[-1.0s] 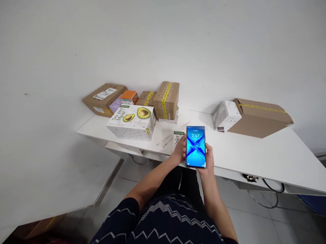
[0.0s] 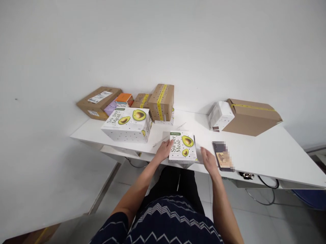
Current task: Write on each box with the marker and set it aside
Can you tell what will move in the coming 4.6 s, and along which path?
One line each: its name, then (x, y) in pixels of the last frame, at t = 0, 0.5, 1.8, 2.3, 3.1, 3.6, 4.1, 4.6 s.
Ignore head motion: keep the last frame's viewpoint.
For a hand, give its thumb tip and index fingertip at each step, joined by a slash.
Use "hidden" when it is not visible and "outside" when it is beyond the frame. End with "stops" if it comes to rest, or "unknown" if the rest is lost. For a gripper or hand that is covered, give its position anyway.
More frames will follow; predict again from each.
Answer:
small white avocado Super Meal box: (183, 147) (185, 141) (211, 114) stops
dotted brown box with yellow tape: (161, 102) (161, 102) (163, 99) (175, 113) (187, 137) (188, 135) (183, 151) (185, 150)
black marker pen: (195, 140) (195, 140) (195, 140) (195, 145) (208, 146) (210, 145) stops
left hand: (173, 141)/(175, 143) (176, 140)/(171, 131) (178, 109)/(167, 100) (174, 117)/(166, 107) (176, 150)/(166, 126) (174, 149)/(164, 123) (158, 153)/(154, 136) (167, 151)/(162, 140)
right hand: (202, 149)/(199, 149) (195, 147)/(197, 139) (206, 166)/(203, 164) (194, 150)/(195, 144) (207, 150)/(209, 147) (214, 141)/(210, 140) (213, 164)/(204, 160) (208, 161)/(204, 157)

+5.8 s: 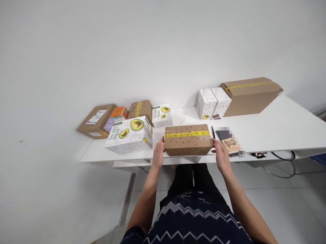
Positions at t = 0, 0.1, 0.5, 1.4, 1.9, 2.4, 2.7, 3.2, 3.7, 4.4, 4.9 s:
black marker pen: (213, 133) (213, 133) (213, 133) (213, 133) (213, 133) (213, 133) (213, 133) (213, 133) (212, 133) (222, 131) (232, 140)
left hand: (163, 143)/(164, 137) (167, 142)/(166, 136) (171, 151)/(168, 144) (172, 150)/(168, 143) (173, 152)/(166, 143) (165, 147)/(163, 138) (170, 145)/(167, 137) (171, 145)/(171, 138) (190, 149)/(196, 147) (195, 144)/(193, 138) (202, 143)/(196, 131)
right hand: (215, 143)/(210, 139) (211, 142)/(210, 137) (210, 149)/(209, 145) (208, 146)/(207, 143) (207, 147)/(206, 140) (215, 144)/(210, 137) (209, 137)/(208, 134) (216, 135)/(211, 134) (214, 141)/(211, 137) (222, 132)/(222, 128) (224, 151)/(228, 136)

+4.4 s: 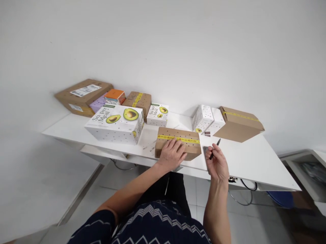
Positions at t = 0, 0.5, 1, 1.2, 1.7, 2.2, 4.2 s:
smartphone: (208, 157) (208, 157) (208, 157) (208, 157) (208, 157) (208, 157) (220, 160)
black marker pen: (215, 149) (230, 161) (203, 133) (198, 129) (197, 126) (194, 126) hidden
left hand: (185, 153)/(185, 147) (192, 154)/(189, 141) (190, 154)/(189, 141) (191, 154)/(189, 142) (192, 154)/(188, 139) stops
right hand: (213, 150)/(213, 146) (215, 168)/(222, 155) (198, 132)/(200, 133) (197, 128)/(194, 129) (193, 130)/(192, 133) (192, 131)/(191, 134) (227, 157)/(216, 151)

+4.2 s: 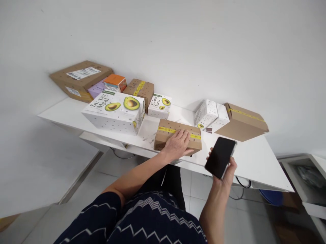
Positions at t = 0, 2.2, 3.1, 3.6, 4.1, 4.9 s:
smartphone: (221, 158) (204, 149) (215, 157) stops
dotted brown box with yellow tape: (178, 138) hidden (179, 139) (183, 121) (193, 113) (194, 113)
small white avocado Super Meal box: (160, 106) (160, 106) (160, 106) (160, 106) (160, 106) (161, 121)
right hand: (228, 156)/(217, 148) (217, 147)/(201, 137) (203, 150)/(208, 148) (196, 150)/(196, 144) (198, 151)/(196, 147) (199, 151)/(197, 147)

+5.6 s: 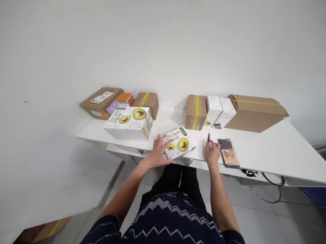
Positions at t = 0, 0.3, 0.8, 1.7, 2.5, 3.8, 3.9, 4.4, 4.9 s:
small white avocado Super Meal box: (177, 143) (177, 144) (188, 141) (187, 141) (185, 143) (188, 142) stops
left hand: (171, 163)/(171, 141) (165, 145)/(162, 141) (173, 152)/(170, 138) (174, 140)/(172, 132) (174, 143)/(174, 145) (174, 143)/(173, 136) stops
right hand: (207, 143)/(208, 141) (195, 143)/(192, 143) (199, 153)/(200, 148) (204, 144)/(203, 140) (198, 149)/(199, 145) (204, 148)/(204, 143) (205, 147)/(204, 143) (205, 148)/(203, 143) (205, 143)/(208, 136)

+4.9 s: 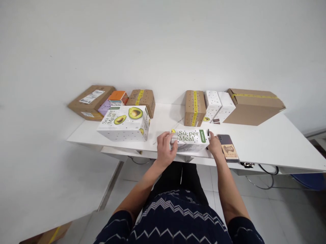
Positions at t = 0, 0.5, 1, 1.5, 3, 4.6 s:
smartphone: (228, 148) (228, 148) (228, 148) (228, 148) (228, 148) (183, 146)
black marker pen: (209, 134) (232, 129) (200, 132) (194, 130) hidden hidden
left hand: (177, 142)/(175, 134) (189, 146)/(190, 137) stops
right hand: (205, 138)/(208, 132) (227, 130)/(231, 126) (189, 127)/(189, 127) (187, 129)/(187, 131) (205, 142)/(201, 136) (192, 140)/(173, 140)

